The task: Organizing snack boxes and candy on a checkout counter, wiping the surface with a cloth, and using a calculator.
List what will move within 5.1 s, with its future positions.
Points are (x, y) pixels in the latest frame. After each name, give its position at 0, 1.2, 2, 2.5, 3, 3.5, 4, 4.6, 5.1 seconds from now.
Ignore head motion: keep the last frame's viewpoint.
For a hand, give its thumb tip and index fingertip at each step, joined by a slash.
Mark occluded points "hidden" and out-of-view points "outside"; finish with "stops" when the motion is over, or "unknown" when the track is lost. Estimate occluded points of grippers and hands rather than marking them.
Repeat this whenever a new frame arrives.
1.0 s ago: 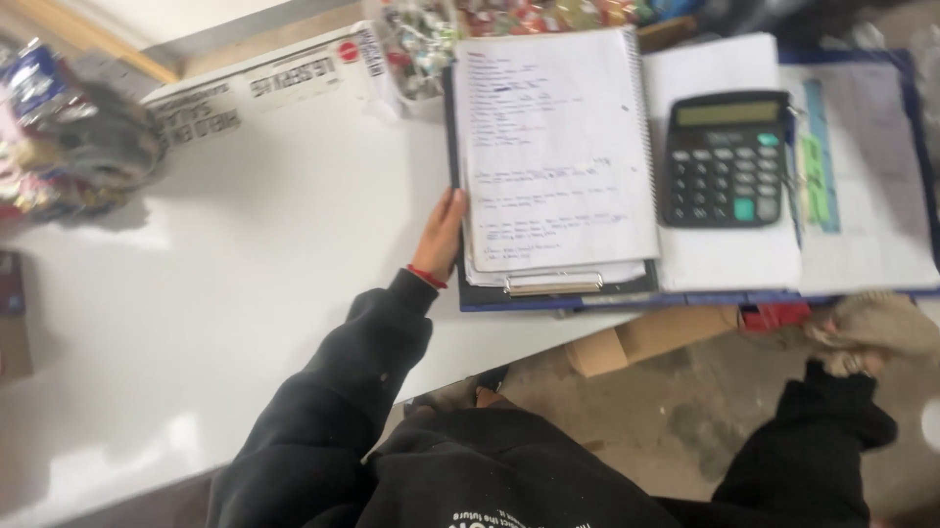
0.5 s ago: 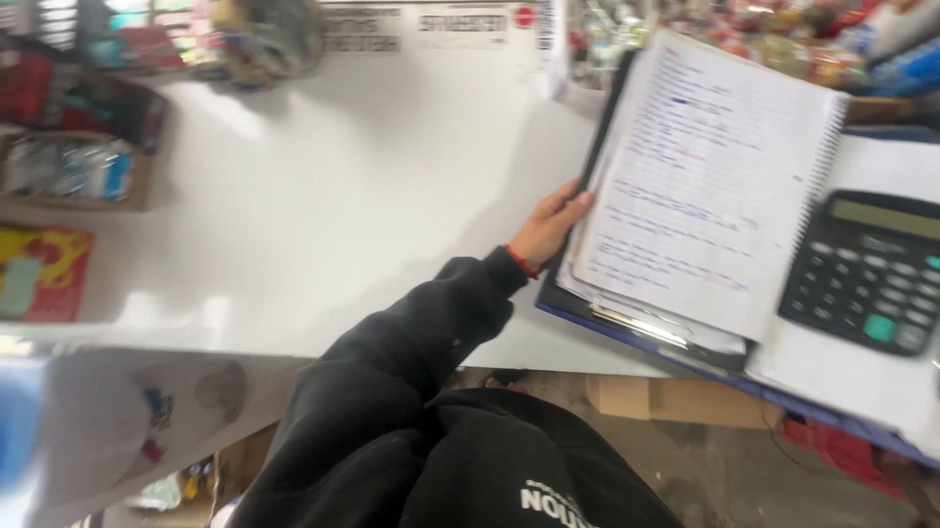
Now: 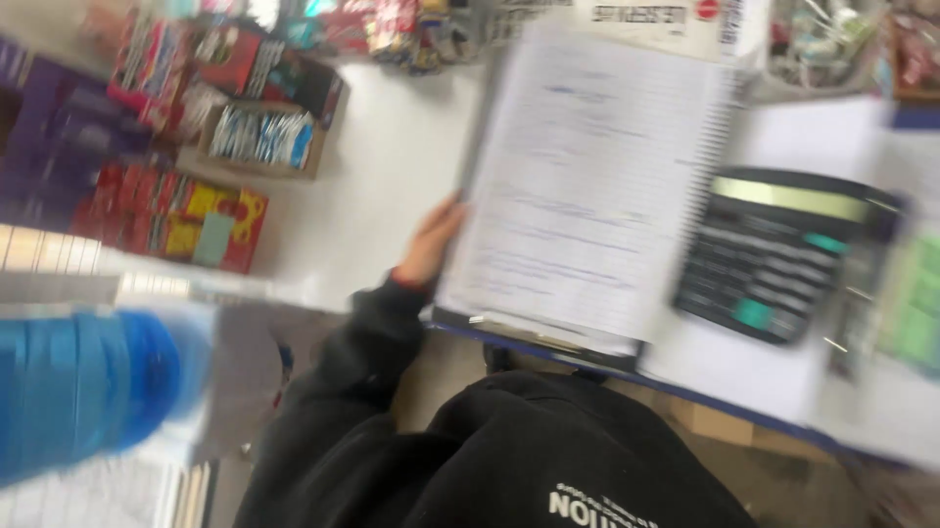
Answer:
open blue binder with notebook, clipboard and calculator: (705, 235) (532, 235) stops
beige cleaning cloth: hidden (677, 425) (910, 184) (880, 292) (778, 457) outside (618, 501) (607, 483) (623, 514)
yellow-handled scissors: hidden hidden hidden hidden hidden (633, 354) (633, 354) (629, 372) (715, 497)
left hand: (460, 209)/(460, 195) (317, 198)/(324, 196) (656, 352)/(669, 332) (735, 311)/(748, 304) (718, 432)/(732, 420) outside (621, 520)/(621, 513) (612, 492)/(600, 483) (629, 522)/(612, 509)
right hand: (921, 363)/(885, 379) (672, 418)/(663, 374) outside/(922, 172) (903, 300)/(906, 275) unknown

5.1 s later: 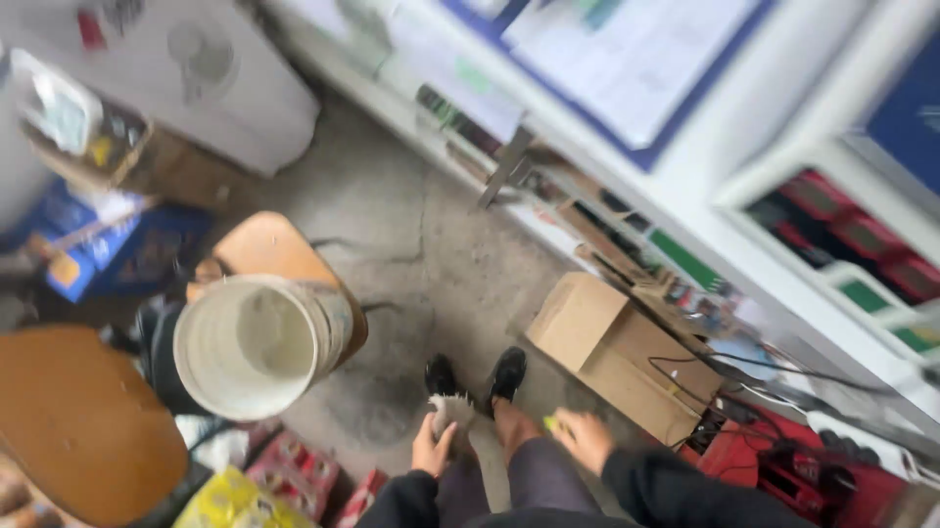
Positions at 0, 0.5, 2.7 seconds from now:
beige cleaning cloth: (451, 417) (389, 482) (225, 447)
yellow-handled scissors: (552, 424) (625, 472) hidden
left hand: (455, 423)/(441, 413) (386, 492)/(373, 475) (233, 457)/(209, 451)
right hand: (552, 426)/(557, 427) (660, 479)/(669, 490) unknown

